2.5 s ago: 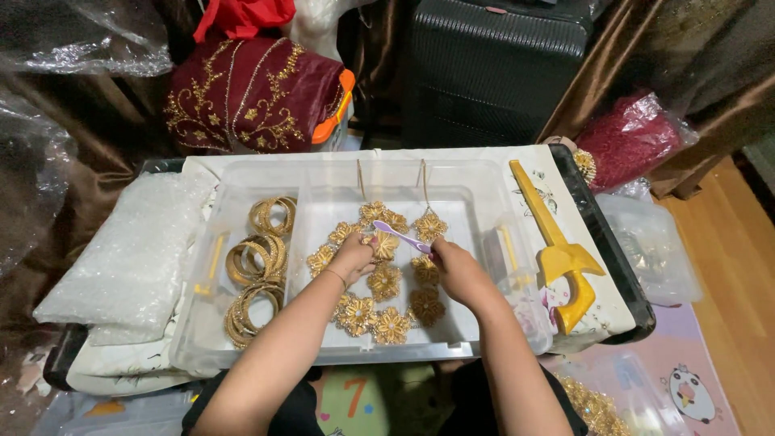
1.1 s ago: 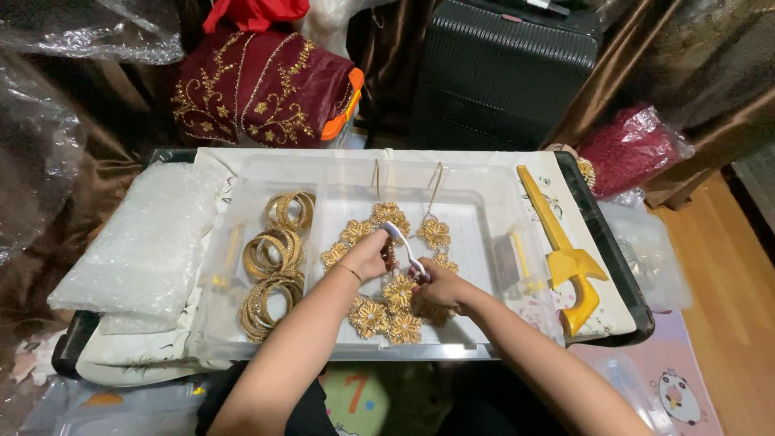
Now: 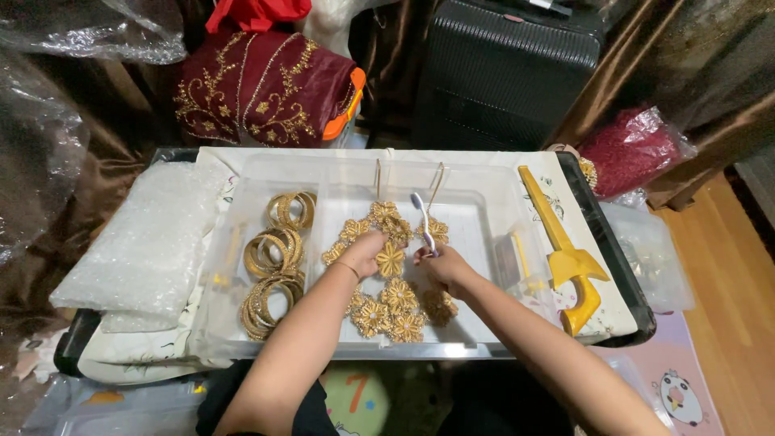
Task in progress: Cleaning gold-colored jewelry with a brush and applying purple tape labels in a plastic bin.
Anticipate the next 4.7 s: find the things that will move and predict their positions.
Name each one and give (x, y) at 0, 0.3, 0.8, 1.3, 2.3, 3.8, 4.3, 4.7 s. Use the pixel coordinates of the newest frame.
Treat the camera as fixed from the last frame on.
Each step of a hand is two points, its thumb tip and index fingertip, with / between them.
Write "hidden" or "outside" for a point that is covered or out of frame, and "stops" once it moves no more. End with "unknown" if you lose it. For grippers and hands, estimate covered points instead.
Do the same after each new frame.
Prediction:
purple and white toothbrush: (425, 223) (410, 224) (411, 224) (404, 227) (389, 235) (417, 226) stops
left hand: (382, 234)/(386, 237) (386, 233)/(388, 236) (395, 235)/(389, 239) (398, 239)/(396, 237) (398, 243)/(396, 231) (400, 242)/(393, 230) (394, 232)/(386, 230) (395, 228)/(388, 228)
right hand: (422, 258)/(419, 253) (396, 260)/(406, 257) (401, 261)/(411, 260) (399, 263)/(406, 259) (383, 273)/(396, 251) (425, 262)/(418, 250) (416, 262)/(414, 252) (413, 262)/(413, 252)

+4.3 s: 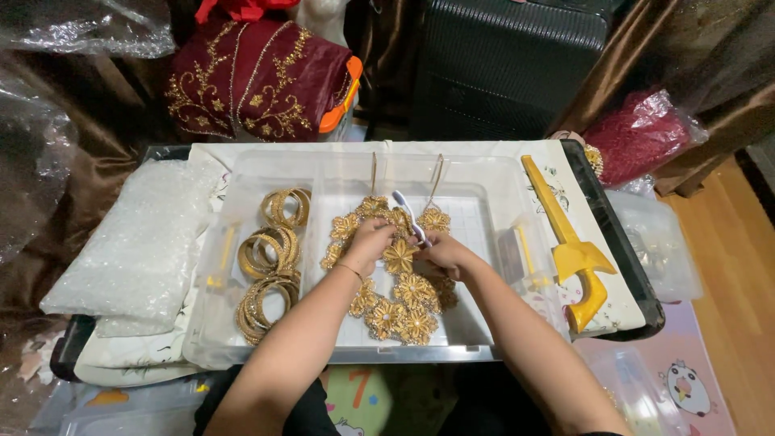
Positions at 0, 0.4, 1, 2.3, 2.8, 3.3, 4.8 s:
purple and white toothbrush: (412, 219) (411, 219) (412, 214) (416, 212) (421, 214) (424, 213) (438, 170)
left hand: (392, 225)/(384, 222) (393, 221)/(386, 221) (407, 231)/(399, 228) (385, 228)/(371, 210) (389, 239)/(385, 223) (390, 241)/(390, 226) (388, 209)/(387, 198)
right hand: (416, 256)/(413, 245) (412, 256)/(412, 246) (414, 255)/(412, 244) (423, 245)/(415, 237) (438, 244)/(430, 236) (442, 242)/(435, 234) (419, 198)/(423, 197)

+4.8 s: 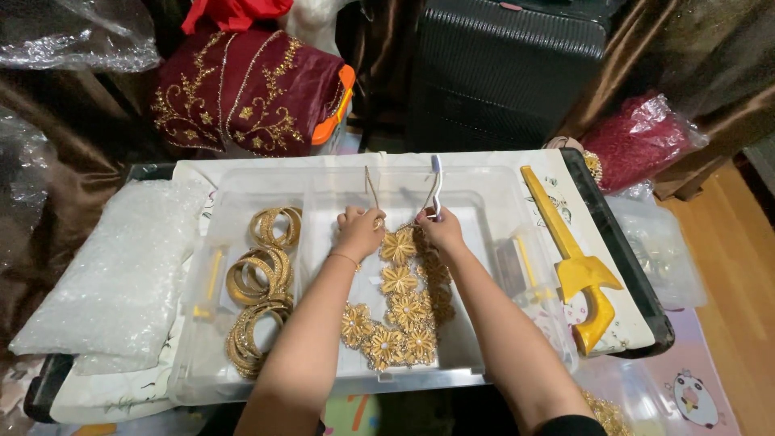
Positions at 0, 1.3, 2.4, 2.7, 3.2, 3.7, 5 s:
purple and white toothbrush: (436, 188) (366, 261) (363, 250) (370, 257) (372, 252) (367, 253) (364, 267)
gold flower necklace: (398, 291) (376, 292) (374, 294) (375, 295) stops
left hand: (385, 231)/(383, 218) (338, 263)/(325, 248) (332, 241)/(337, 244) (326, 240)/(335, 237) (326, 242)/(338, 234) (329, 226)/(342, 232) (330, 240)/(339, 237)
right hand: (417, 218)/(421, 216) (392, 278)/(393, 271) (404, 267)/(395, 258) (409, 269)/(397, 261) (408, 265)/(403, 260) (412, 266)/(396, 262) (418, 272)/(385, 258)

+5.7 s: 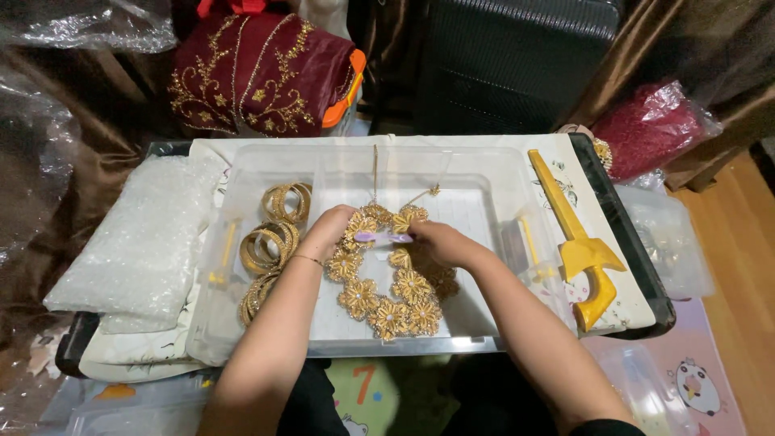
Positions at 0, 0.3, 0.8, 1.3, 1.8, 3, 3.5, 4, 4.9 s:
purple and white toothbrush: (384, 237) (381, 224) (383, 228) (389, 236) (387, 232) (379, 240) (388, 238) (396, 237) (406, 216)
left hand: (347, 215)/(357, 214) (349, 212)/(354, 218) (351, 215)/(355, 217) (351, 215)/(354, 213) (350, 210)/(356, 209) (341, 197)/(353, 212) (346, 209)/(354, 210) (347, 209)/(355, 212) (352, 213)/(359, 216)
right hand: (427, 239)/(407, 231) (420, 235)/(411, 231) (429, 240)/(406, 227) (429, 244)/(412, 235) (432, 239)/(411, 228) (414, 248)/(402, 240) (424, 242)/(412, 237) (437, 238)/(426, 229) (439, 220)/(433, 218)

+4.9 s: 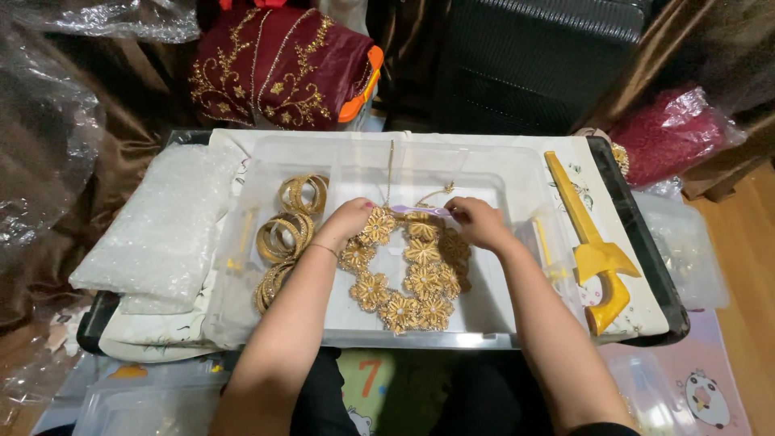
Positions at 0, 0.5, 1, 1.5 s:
purple and white toothbrush: (421, 211) (409, 220) (405, 220) (402, 231)
left hand: (368, 205)/(375, 208) (365, 188)/(377, 210) (355, 181)/(377, 211) (357, 176)/(382, 210)
right hand: (454, 216)/(448, 213) (449, 229)/(439, 219) (445, 233)/(433, 221) (437, 238)/(433, 232)

